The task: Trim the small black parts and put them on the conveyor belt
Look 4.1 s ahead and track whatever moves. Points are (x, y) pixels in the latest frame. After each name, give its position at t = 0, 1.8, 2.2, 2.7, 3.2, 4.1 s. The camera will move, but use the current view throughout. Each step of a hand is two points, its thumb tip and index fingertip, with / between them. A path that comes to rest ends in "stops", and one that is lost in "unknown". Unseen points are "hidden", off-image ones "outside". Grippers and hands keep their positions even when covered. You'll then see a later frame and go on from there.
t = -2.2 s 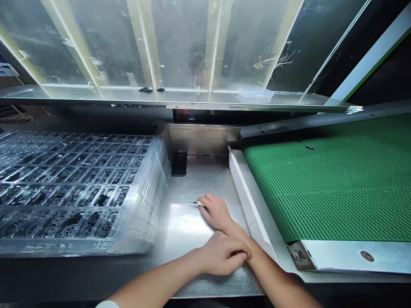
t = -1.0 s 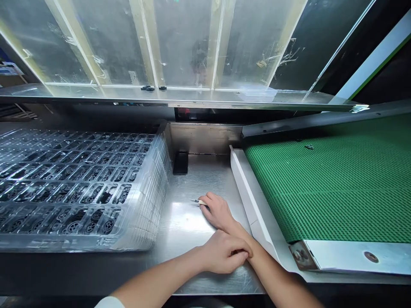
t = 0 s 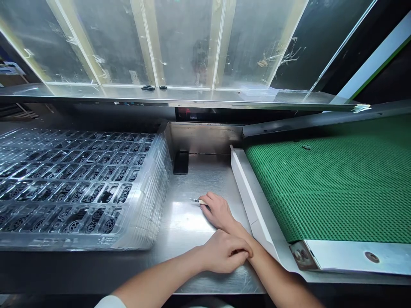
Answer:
left hand: (245, 254)/(253, 257) (308, 145)/(296, 142) (307, 142)/(302, 143) (298, 137)/(289, 139) (295, 141)/(288, 140) (293, 136)/(289, 134)

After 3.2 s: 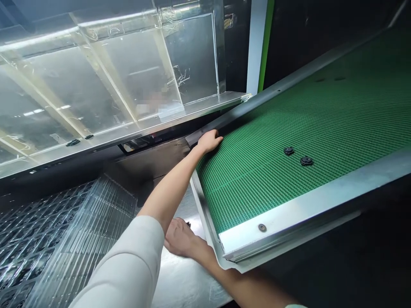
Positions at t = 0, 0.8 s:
left hand: (222, 138)/(218, 138) (215, 135)/(211, 135)

